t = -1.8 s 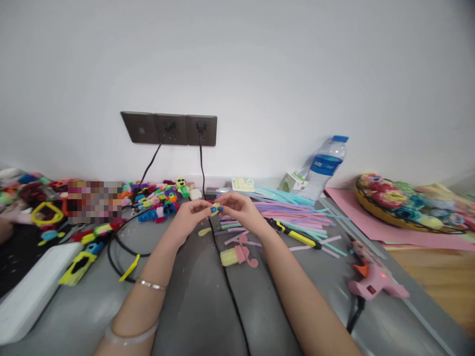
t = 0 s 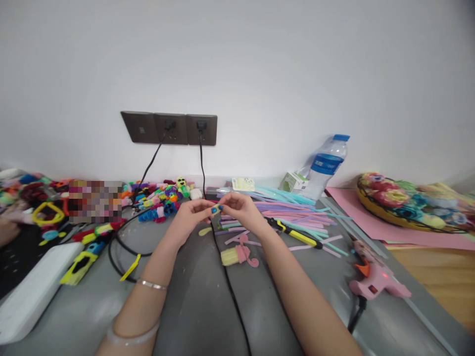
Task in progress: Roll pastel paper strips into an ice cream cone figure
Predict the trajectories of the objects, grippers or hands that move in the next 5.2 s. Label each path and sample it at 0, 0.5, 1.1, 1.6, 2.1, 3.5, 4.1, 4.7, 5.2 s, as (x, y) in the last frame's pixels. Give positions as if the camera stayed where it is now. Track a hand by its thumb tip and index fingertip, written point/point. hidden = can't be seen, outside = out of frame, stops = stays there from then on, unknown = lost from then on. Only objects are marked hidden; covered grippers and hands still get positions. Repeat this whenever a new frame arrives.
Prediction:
small pale yellow pipe cleaner piece: (216, 211) (214, 208) (215, 209) (215, 210) (215, 207) (220, 206) (217, 209) (220, 201) (220, 200)
small pale yellow pipe cleaner piece: (205, 231) (205, 231) (205, 231) (205, 231) (205, 231) (205, 231) (205, 231) (211, 203) (216, 204)
left hand: (218, 210)/(217, 208) (216, 208)/(215, 208) (218, 209)/(215, 208) (218, 210)/(214, 209) (217, 207)/(215, 204) (217, 209)/(216, 212) (203, 221)/(203, 224) (210, 209)/(203, 207) (219, 207)/(215, 202)
right hand: (217, 207)/(219, 206) (216, 210)/(217, 207) (216, 208)/(217, 208) (216, 211)/(217, 210) (219, 204)/(219, 206) (226, 200)/(224, 202) (222, 204)/(221, 205) (225, 199)/(227, 199) (226, 197)/(227, 198)

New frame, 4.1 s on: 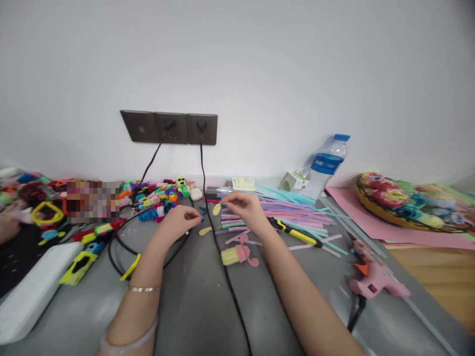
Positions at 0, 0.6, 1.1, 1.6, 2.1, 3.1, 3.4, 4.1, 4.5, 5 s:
small pale yellow pipe cleaner piece: (217, 209) (220, 201) (220, 200) (221, 203) (218, 206) (222, 200) (221, 202) (218, 207) stops
small pale yellow pipe cleaner piece: (205, 230) (212, 203) (217, 204) (215, 198) (218, 198) (216, 200) (218, 222) (218, 231) stops
left hand: (203, 221)/(203, 223) (210, 209)/(203, 207) (219, 206)/(215, 202) (218, 204)/(214, 204) (218, 203)/(217, 205) (213, 206)/(207, 203) (213, 223)/(213, 223) (220, 209)/(218, 212) (220, 208)/(218, 208) (219, 208)/(219, 206)
right hand: (222, 203)/(221, 204) (225, 199)/(227, 198) (226, 197)/(227, 198) (226, 199)/(226, 199) (223, 202)/(224, 202) (227, 198)/(231, 197) (227, 198)/(227, 198) (221, 204)/(222, 204) stops

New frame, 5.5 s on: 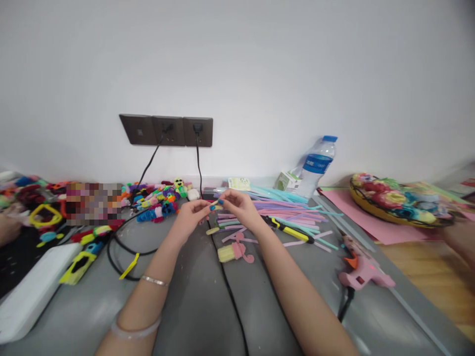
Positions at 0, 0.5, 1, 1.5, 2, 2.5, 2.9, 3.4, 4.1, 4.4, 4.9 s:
pink hot glue gun: (363, 270) (363, 270) (362, 263) (379, 266) (359, 209) (272, 204) (265, 205) stops
right hand: (218, 201)/(220, 202) (274, 206)/(271, 209) (334, 265)/(343, 288) (362, 272)/(375, 309) (345, 230)/(344, 239) (278, 212)/(269, 225) (268, 216)/(262, 226) (266, 216)/(268, 230) (266, 217)/(260, 226) stops

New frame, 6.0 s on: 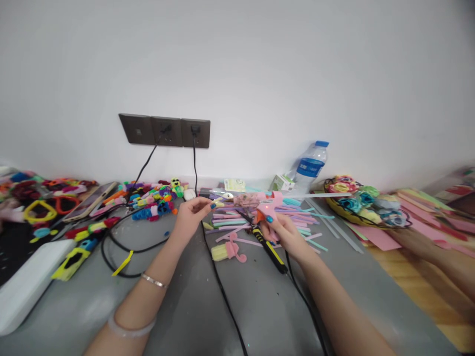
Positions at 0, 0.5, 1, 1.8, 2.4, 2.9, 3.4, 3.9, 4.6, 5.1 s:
pink hot glue gun: (266, 205) (266, 210) (263, 211) (301, 211) (362, 267) (350, 267) (356, 273) stops
yellow and black pliers: (265, 240) (265, 240) (265, 240) (265, 240) (265, 240) (265, 240) (265, 240) (265, 240) (275, 232) (264, 219)
right hand: (266, 216)/(265, 230) (262, 223)/(264, 235) (261, 224)/(262, 236) (300, 224)/(289, 238) (366, 265)/(367, 278) (356, 269)/(340, 264) (368, 305)/(374, 296) (269, 234)/(274, 216) (281, 247)/(282, 223) (268, 233)/(266, 211)

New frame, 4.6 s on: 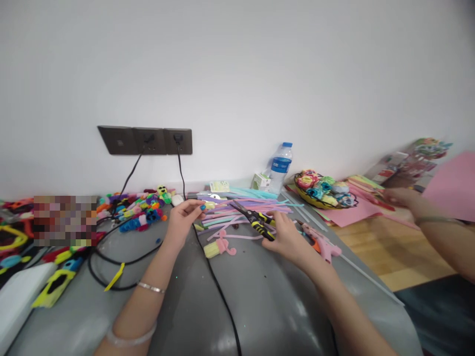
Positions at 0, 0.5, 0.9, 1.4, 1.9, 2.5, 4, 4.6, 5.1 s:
yellow and black pliers: (258, 222) (247, 213) (248, 213) (257, 211) stops
right hand: (265, 237)/(264, 216) (253, 226)/(249, 207) (246, 221)/(251, 209) (224, 194)/(222, 195) (216, 200)/(217, 203) (215, 203)/(217, 206) (212, 205)/(215, 207) stops

